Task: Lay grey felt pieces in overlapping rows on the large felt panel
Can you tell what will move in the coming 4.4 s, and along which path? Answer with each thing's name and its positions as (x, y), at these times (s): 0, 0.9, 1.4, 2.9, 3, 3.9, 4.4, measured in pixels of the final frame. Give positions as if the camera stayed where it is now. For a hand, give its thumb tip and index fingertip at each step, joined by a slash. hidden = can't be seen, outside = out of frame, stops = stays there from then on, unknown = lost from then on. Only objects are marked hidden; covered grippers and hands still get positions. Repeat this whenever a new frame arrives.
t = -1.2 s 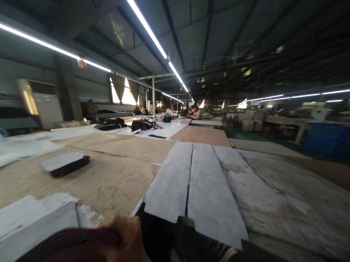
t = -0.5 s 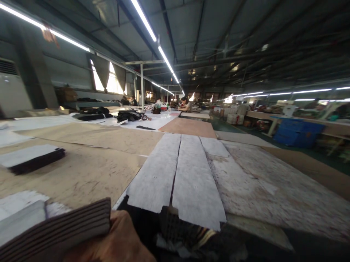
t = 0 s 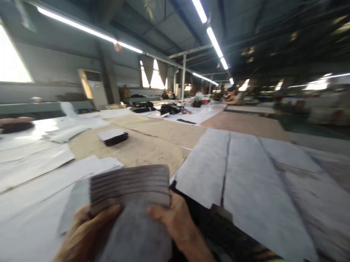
stack of grey felt pieces: (134, 217) (134, 216) (138, 218) (87, 248) (84, 257) outside (88, 260)
left hand: (123, 206)/(122, 213) (123, 209)/(126, 208) (121, 205)/(125, 200) (72, 230)/(73, 226) (65, 242)/(62, 238) (49, 258)/outside (43, 260)/outside
right hand: (145, 211)/(143, 201) (154, 202)/(152, 194) (153, 202)/(153, 196) (116, 213)/(122, 196) (113, 218)/(120, 198) (110, 219)/(121, 209) (115, 215)/(120, 208)

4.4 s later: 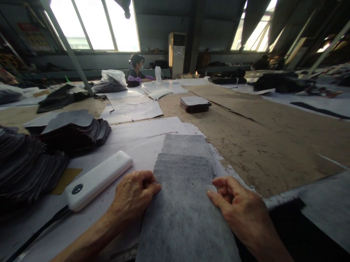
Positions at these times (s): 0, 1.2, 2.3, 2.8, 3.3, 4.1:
stack of grey felt pieces: (186, 211) (185, 204) (185, 205) (185, 202) stops
left hand: (158, 183)/(152, 192) (155, 183)/(158, 169) (156, 183)/(154, 178) (156, 177)/(152, 182) (156, 178)/(155, 175) (157, 179)/(152, 182)
right hand: (210, 190)/(212, 185) (212, 180)/(207, 172) (209, 186)/(213, 187) (208, 182)/(214, 191) (211, 185)/(214, 185) (207, 186)/(212, 181)

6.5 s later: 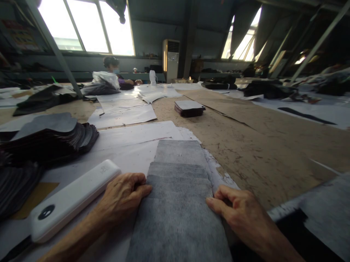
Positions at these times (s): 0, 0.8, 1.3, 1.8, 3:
left hand: (150, 184)/(138, 193) (149, 185)/(148, 173) (151, 185)/(153, 170) (150, 177)/(141, 188) (151, 178)/(144, 188)
right hand: (210, 197)/(221, 211) (211, 193)/(211, 184) (204, 186)/(201, 177) (207, 188)/(214, 201) (208, 189)/(216, 205)

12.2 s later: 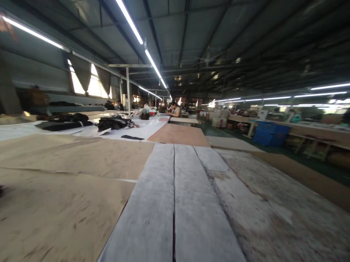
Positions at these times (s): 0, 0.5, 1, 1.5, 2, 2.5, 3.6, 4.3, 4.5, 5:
stack of grey felt pieces: hidden hidden (215, 184) (224, 172) (222, 173) stops

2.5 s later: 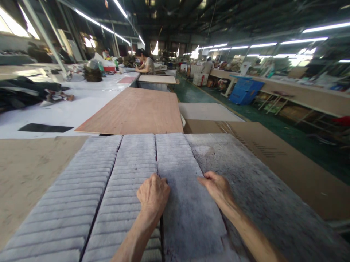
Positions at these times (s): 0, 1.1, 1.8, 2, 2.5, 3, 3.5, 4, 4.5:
left hand: (162, 178)/(161, 184) (165, 180)/(161, 176) (165, 174)/(165, 163) (166, 175)/(161, 171) (160, 174)/(160, 178) (160, 175)/(158, 169) (163, 179)/(163, 170) (164, 179)/(162, 182) (163, 176)/(161, 182)
right hand: (200, 177)/(202, 182) (201, 178)/(205, 174) (196, 169)/(194, 163) (195, 170)/(198, 167) (199, 174)/(202, 178) (200, 175)/(202, 172) (198, 174)/(195, 166) (198, 175)/(197, 170) (199, 172)/(200, 174)

